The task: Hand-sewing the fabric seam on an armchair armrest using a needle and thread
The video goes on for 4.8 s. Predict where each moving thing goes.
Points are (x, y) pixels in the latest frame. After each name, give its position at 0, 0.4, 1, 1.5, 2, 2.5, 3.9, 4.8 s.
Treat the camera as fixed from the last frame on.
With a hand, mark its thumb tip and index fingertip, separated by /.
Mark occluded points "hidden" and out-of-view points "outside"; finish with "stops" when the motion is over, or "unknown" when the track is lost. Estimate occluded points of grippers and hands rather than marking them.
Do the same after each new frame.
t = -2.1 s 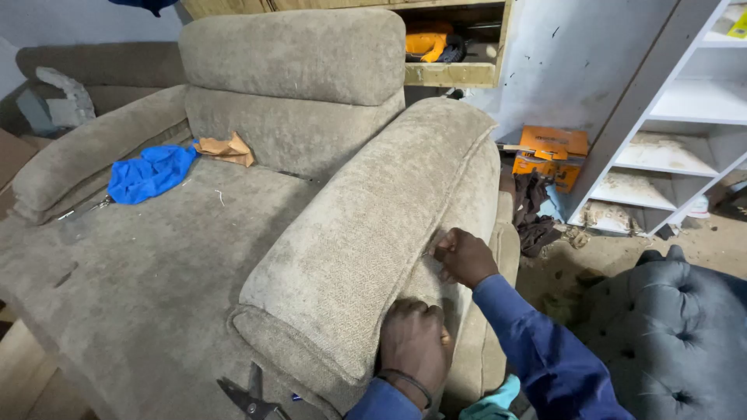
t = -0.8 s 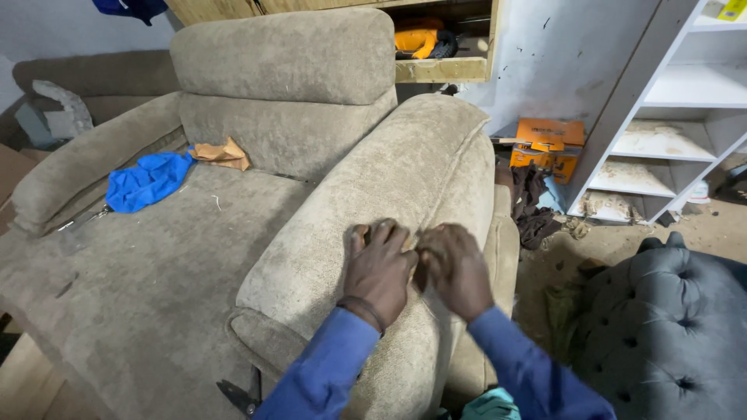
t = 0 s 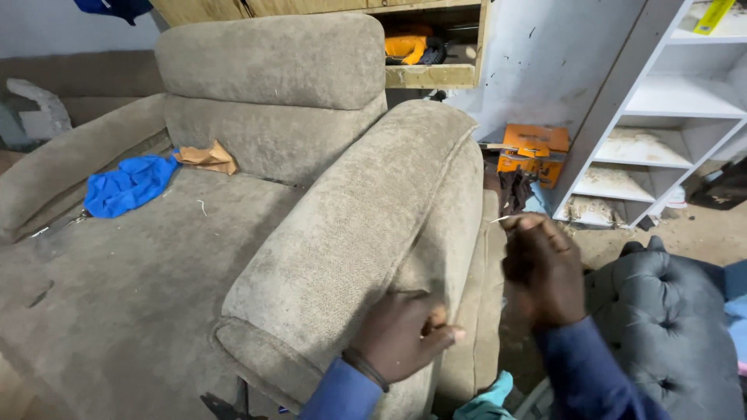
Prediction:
curved needle with thread: (503, 218) (495, 220) (420, 261) (451, 304) (462, 305) (462, 298) (415, 259) (407, 256)
left hand: (461, 331)/(431, 335) (416, 308)/(391, 328) (412, 320)/(386, 326) (411, 324)/(389, 335) (411, 325)/(390, 339) (413, 325)/(392, 340) (443, 354)/(432, 365) (383, 263)/(380, 247)
right hand: (523, 221)/(513, 227) (510, 222)/(501, 225) (438, 254)/(428, 271) (476, 295)/(463, 305) (484, 298)/(472, 307) (485, 291)/(472, 302) (433, 255)/(431, 264) (424, 255)/(418, 258)

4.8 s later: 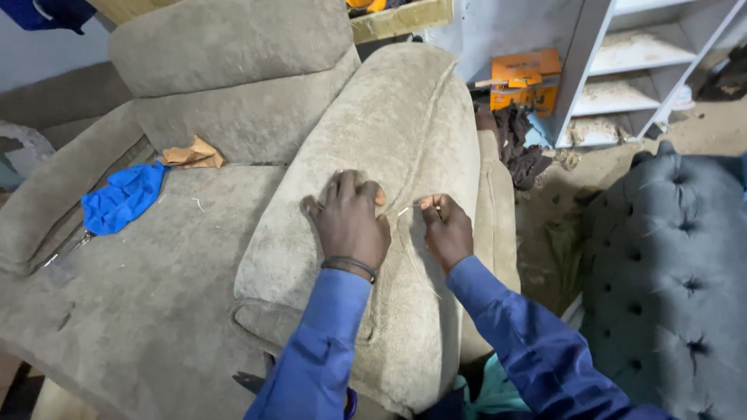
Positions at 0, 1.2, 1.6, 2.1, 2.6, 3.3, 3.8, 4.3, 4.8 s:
left hand: (382, 221)/(376, 205) (387, 217)/(373, 191) stops

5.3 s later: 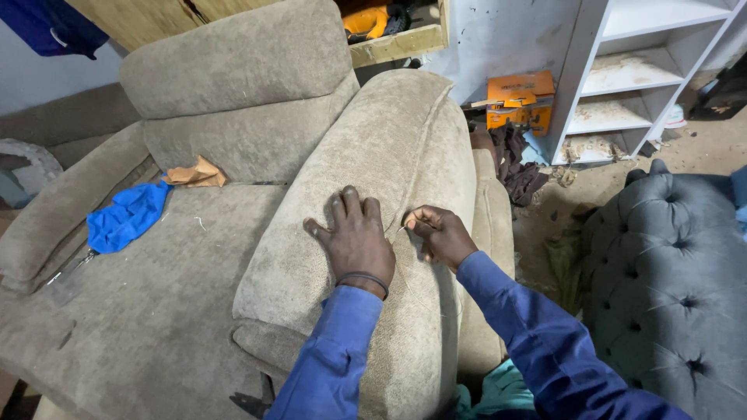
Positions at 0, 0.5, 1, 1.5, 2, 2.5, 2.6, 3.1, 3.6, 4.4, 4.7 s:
curved needle with thread: (403, 226) (401, 230) (404, 228) (399, 232) (403, 231) (401, 246) (400, 249) (397, 272) (473, 214) (465, 218) (436, 225)
left hand: (380, 240)/(369, 210) (378, 238)/(371, 214) (381, 242)/(370, 214) (383, 242)/(372, 214) (389, 256)/(396, 245) (396, 264)/(401, 248) (394, 262)/(399, 248) (379, 268)/(381, 277) (463, 318)/(441, 324) (426, 299)/(425, 310) (434, 304)/(424, 318)
right hand: (409, 222)/(406, 225) (404, 230)/(401, 232) (410, 223)/(406, 225) (403, 233)/(403, 237) (409, 227)/(407, 225) (409, 245)/(412, 225) (412, 279)/(394, 243) (405, 283)/(399, 276) (491, 213)/(480, 216) (476, 212)/(472, 217) (444, 223)/(439, 225)

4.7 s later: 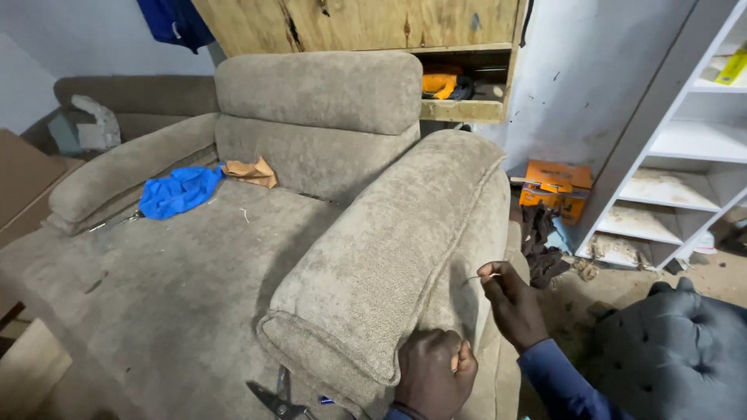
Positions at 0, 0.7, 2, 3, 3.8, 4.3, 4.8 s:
curved needle with thread: (476, 278) (444, 282) (450, 263) (441, 272) (439, 273) (438, 274) (444, 265)
left hand: (465, 349)/(452, 360) (459, 328)/(449, 345) (465, 344)/(450, 361) (466, 349)/(452, 366) (473, 324)/(472, 285) (437, 285)/(435, 285) (441, 283)/(437, 279)
right hand: (484, 277)/(479, 278) (453, 272)/(452, 276) (453, 263)/(465, 263) (443, 272)/(458, 272) (457, 274)/(450, 269) (441, 271)/(444, 275) (448, 274)/(453, 258)

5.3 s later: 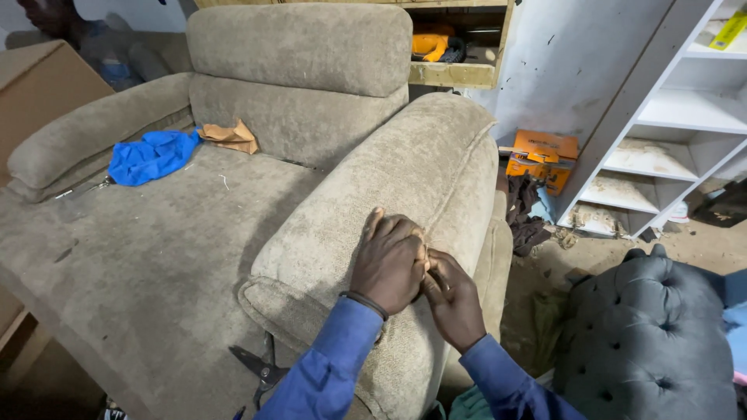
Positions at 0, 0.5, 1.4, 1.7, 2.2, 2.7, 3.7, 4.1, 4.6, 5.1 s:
curved needle with thread: (426, 259) (442, 242) (541, 235) (530, 230) (468, 245) (430, 251) (425, 246) stops
left hand: (425, 262)/(423, 250) (424, 237)/(424, 242) (449, 279)/(418, 291) (438, 290)/(417, 299) (438, 311)/(429, 316) (437, 313)/(433, 317) (445, 292)/(445, 285) (415, 263)/(406, 202) (416, 257)/(408, 201) (401, 239)/(405, 205)
right hand: (421, 272)/(415, 258) (456, 240)/(444, 246) (559, 235)/(550, 240) (538, 231)/(530, 235) (487, 244)/(486, 241) (450, 250)/(449, 254) (437, 244)/(432, 245) (443, 242)/(439, 244) (436, 241)/(433, 243) (430, 244)/(427, 245)

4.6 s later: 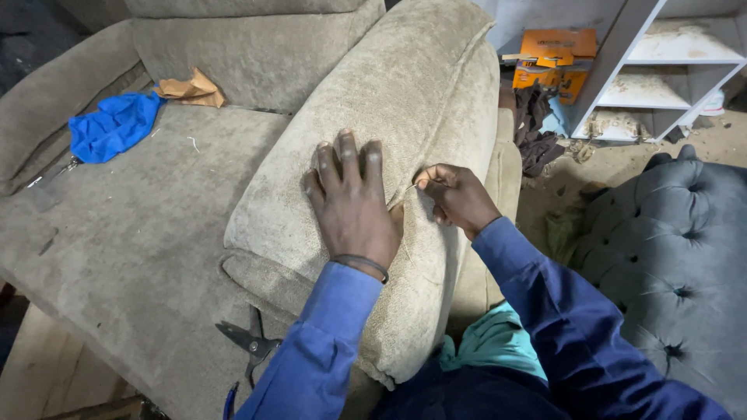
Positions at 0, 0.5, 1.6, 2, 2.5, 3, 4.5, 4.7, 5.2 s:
curved needle with thread: (411, 187) (409, 190) (412, 188) (420, 181) (406, 215) (438, 202) (517, 226) (507, 227) (477, 215)
left hand: (395, 208)/(374, 145) (375, 190)/(372, 149) (388, 223)/(399, 215) (396, 217)/(408, 198) (399, 224)/(394, 217) (415, 234)/(420, 226) (435, 312)/(426, 317) (432, 313)/(422, 320) (432, 321)/(427, 326)
right hand: (421, 184)/(418, 186) (414, 188)/(411, 190) (418, 185)/(419, 184) (421, 187)/(423, 169) (399, 236)/(400, 227) (470, 209)/(458, 213) (544, 227)/(526, 236) (537, 230)/(518, 233) (500, 213)/(484, 214)

